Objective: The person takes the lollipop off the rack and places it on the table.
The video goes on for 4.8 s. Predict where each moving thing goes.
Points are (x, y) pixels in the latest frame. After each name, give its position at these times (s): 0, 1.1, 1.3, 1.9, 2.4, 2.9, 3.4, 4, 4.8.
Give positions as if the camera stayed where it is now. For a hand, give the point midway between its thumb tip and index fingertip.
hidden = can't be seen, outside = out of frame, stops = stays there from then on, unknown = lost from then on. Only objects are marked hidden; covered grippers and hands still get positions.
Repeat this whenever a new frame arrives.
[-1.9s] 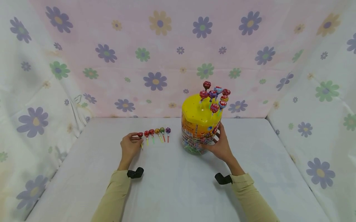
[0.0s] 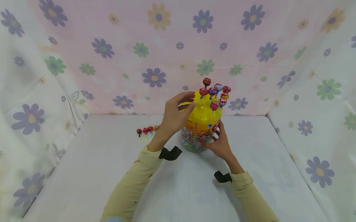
red lollipop with yellow stick: (203, 92) (163, 100) (146, 112) (134, 131) stops
dark red lollipop with green stick: (207, 82) (207, 82) (207, 82) (207, 82) (207, 82) (207, 82) (207, 82) (207, 82) (178, 89)
left hand: (191, 99) (161, 102) (144, 113) (130, 132) (130, 133) (141, 117) (183, 98) (202, 86) (175, 93)

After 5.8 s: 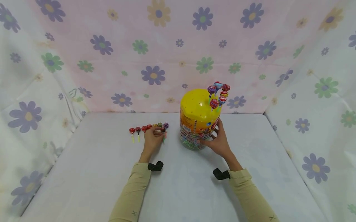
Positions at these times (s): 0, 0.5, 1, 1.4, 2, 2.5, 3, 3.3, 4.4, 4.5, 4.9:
pink-red lollipop with yellow stick: (214, 104) (214, 104) (214, 104) (214, 104) (215, 104) (199, 99) (163, 112) (159, 126) (159, 133) stops
left hand: (160, 132) (161, 134) (164, 119) (190, 114) (210, 105) (196, 100) (161, 114) (156, 127) (155, 133) (155, 133) (167, 120)

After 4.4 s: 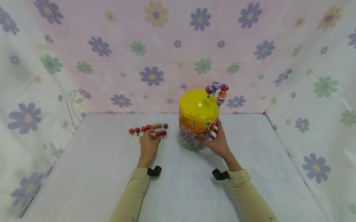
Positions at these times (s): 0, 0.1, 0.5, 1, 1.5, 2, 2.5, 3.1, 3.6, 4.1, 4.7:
purple lollipop with green stick: (210, 90) (210, 90) (210, 90) (210, 90) (212, 90) (213, 86) (197, 92) (162, 113) (151, 131) stops
left hand: (154, 134) (154, 133) (166, 120) (194, 101) (209, 91) (209, 87) (194, 94) (160, 114) (149, 131) (149, 133) (151, 128)

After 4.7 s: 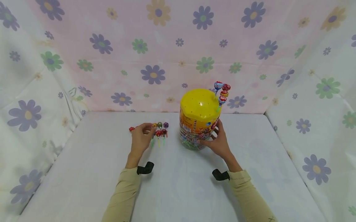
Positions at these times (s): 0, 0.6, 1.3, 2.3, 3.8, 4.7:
blue lollipop with green stick: (223, 99) (223, 99) (223, 99) (186, 107) (148, 133) hidden
left hand: (151, 127) (195, 111) (218, 101) (183, 108) (144, 135) (152, 131)

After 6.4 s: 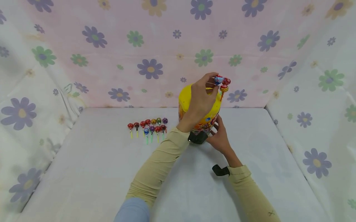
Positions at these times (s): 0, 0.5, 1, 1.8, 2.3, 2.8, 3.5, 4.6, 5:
blue lollipop with yellow stick: (219, 80) (211, 77) (173, 94) (141, 125) (140, 131) stops
left hand: (216, 80) (207, 79) (170, 95) (137, 126) (136, 133) (136, 133) (172, 115) (222, 90) (225, 86)

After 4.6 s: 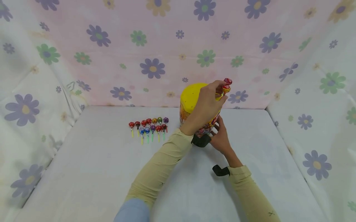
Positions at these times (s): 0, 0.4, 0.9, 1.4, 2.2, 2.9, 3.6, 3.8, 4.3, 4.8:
orange lollipop with red stick: (226, 88) (230, 85) (220, 96) (179, 109) (136, 131) stops
left hand: (224, 90) (227, 86) (217, 98) (176, 111) (133, 130) (131, 133) (131, 129) (138, 123) (182, 100) (220, 84)

